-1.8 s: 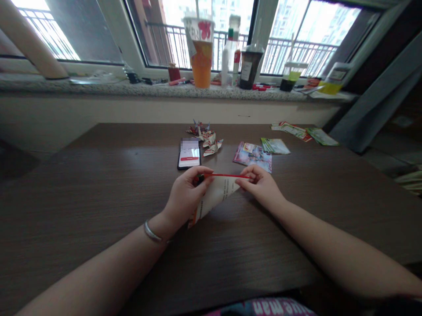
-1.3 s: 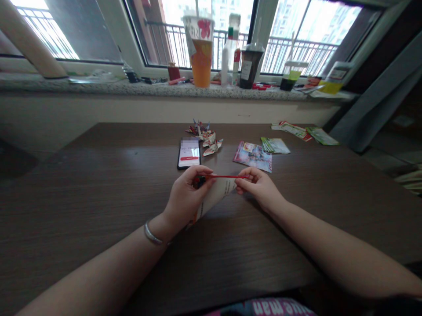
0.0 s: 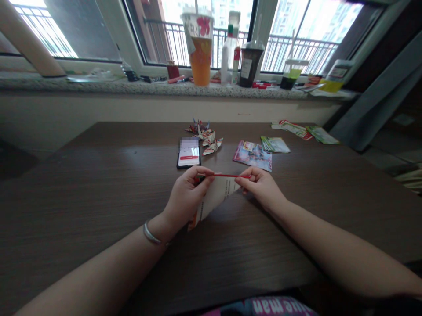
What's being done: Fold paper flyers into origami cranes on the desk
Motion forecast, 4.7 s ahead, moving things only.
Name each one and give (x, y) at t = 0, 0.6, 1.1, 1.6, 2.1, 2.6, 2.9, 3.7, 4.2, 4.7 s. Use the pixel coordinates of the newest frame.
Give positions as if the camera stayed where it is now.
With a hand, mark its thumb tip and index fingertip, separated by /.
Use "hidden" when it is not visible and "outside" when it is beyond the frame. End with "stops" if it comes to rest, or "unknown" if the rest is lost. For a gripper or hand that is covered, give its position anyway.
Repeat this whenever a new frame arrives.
red-bordered printed paper flyer: (215, 193) (215, 188) (219, 187) (227, 165) (222, 177) (228, 177) (231, 193) (237, 203) (237, 189) (237, 190)
left hand: (213, 177)/(213, 177) (210, 176)/(212, 175) (209, 177)/(212, 175) (209, 178)/(211, 177) (215, 187)/(222, 173) (220, 201)/(227, 188) (221, 204)/(226, 202) (224, 207)/(231, 189) (223, 199)/(228, 191) (222, 202)/(227, 198)
right hand: (233, 179)/(240, 180) (237, 178)/(244, 179) (246, 179)/(250, 178) (255, 179)/(261, 180) (236, 198)/(238, 195) (240, 187)/(235, 180) (239, 188)/(236, 170) (240, 189)/(244, 188) (245, 179)/(250, 181) (241, 180)/(244, 181)

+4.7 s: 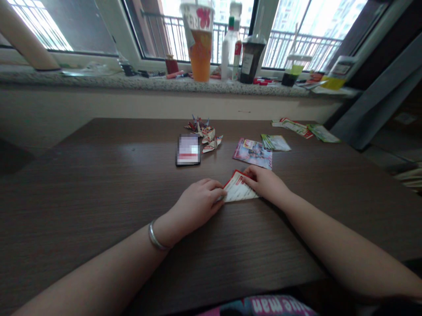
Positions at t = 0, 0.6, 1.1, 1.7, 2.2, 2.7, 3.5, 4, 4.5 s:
red-bordered printed paper flyer: (238, 189) (237, 190) (240, 184) (243, 179) (239, 180) (237, 178) (240, 185) (239, 185) (233, 190)
left hand: (223, 201)/(227, 197) (223, 202)/(231, 197) (217, 197)/(225, 190) (220, 201)/(226, 192) (217, 193)/(215, 190) (216, 192)/(222, 190) (222, 207)/(229, 187) (222, 206)/(228, 187) (223, 207)/(229, 193)
right hand: (242, 178)/(245, 179) (242, 180)/(237, 178) (247, 175)/(242, 171) (244, 174)/(246, 157) (238, 179)/(241, 153) (244, 175)/(239, 163) (243, 174)/(237, 168) (242, 172)/(236, 173) (231, 187)/(234, 186)

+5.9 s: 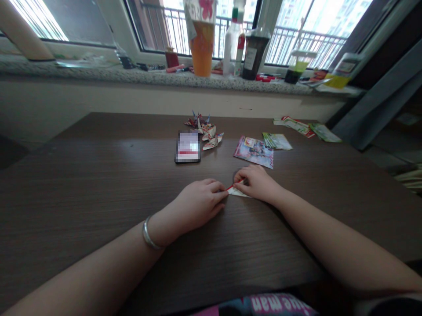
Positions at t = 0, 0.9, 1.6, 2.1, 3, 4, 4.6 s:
left hand: (225, 205)/(229, 197) (219, 199)/(221, 197) (224, 200)/(229, 196) (221, 201)/(229, 196) (221, 198)/(230, 195) (221, 199)/(226, 197) (224, 196)/(233, 189)
right hand: (234, 185)/(236, 185) (235, 186)/(237, 186) (232, 185)/(236, 185) (231, 185)/(235, 185) (232, 186)/(236, 186) (239, 175)/(238, 170) (238, 178)/(232, 169)

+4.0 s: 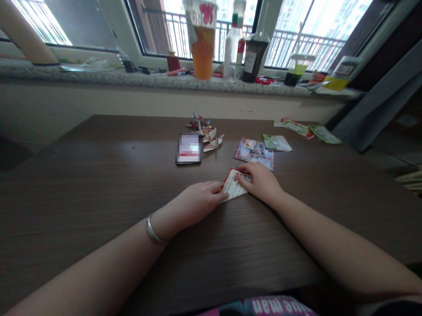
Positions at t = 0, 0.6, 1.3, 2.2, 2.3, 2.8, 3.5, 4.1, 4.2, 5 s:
left hand: (220, 200)/(226, 198) (224, 197)/(232, 190) (225, 200)/(232, 186) stops
right hand: (238, 177)/(237, 171) (238, 179)/(232, 171) (237, 180)/(231, 167) (236, 197)/(228, 202) (236, 201)/(227, 205) (230, 206)/(222, 206) (242, 197)/(241, 202) (250, 193)/(250, 196) (250, 196)/(245, 197) (263, 185)/(267, 189)

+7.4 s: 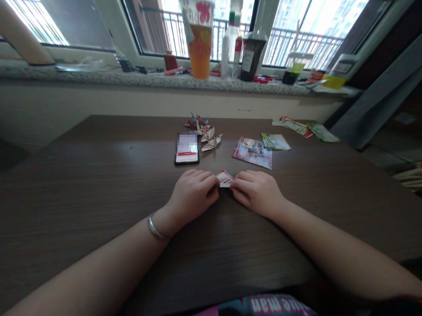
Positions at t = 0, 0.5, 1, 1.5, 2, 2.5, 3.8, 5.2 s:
red-bordered printed paper flyer: (225, 179) (231, 175) (229, 176) (225, 178) (225, 181) (224, 178) (227, 181) (232, 195)
left hand: (214, 187)/(214, 190) (204, 181)/(205, 182) (211, 184)/(211, 177) (218, 189)/(214, 191) (222, 192)/(216, 195) (216, 186)/(211, 189) (220, 202)/(220, 197) (222, 209)/(230, 189)
right hand: (233, 188)/(234, 189) (246, 177)/(248, 180) (245, 179)/(245, 181) (236, 187)/(234, 186) (239, 188)/(236, 189) (252, 179)/(250, 179) (243, 189)/(238, 188) (242, 193)/(236, 183)

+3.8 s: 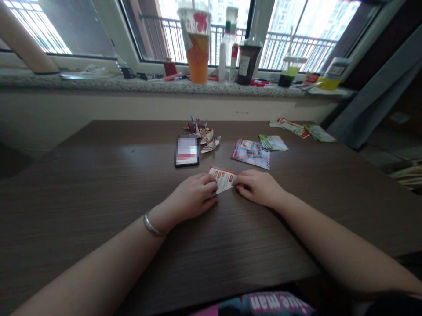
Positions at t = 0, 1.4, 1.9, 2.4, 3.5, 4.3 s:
red-bordered printed paper flyer: (223, 180) (227, 193) (223, 189) (223, 190) (228, 185) (229, 186)
left hand: (217, 199)/(216, 195) (218, 205)/(226, 187) (220, 197)/(220, 187) (217, 196)/(216, 161) (218, 200)/(231, 187) (222, 207)/(230, 186)
right hand: (238, 187)/(234, 187) (237, 191)/(231, 182) (238, 203)/(233, 192) (239, 189)/(235, 180) (245, 179)/(233, 177) (239, 196)/(229, 186)

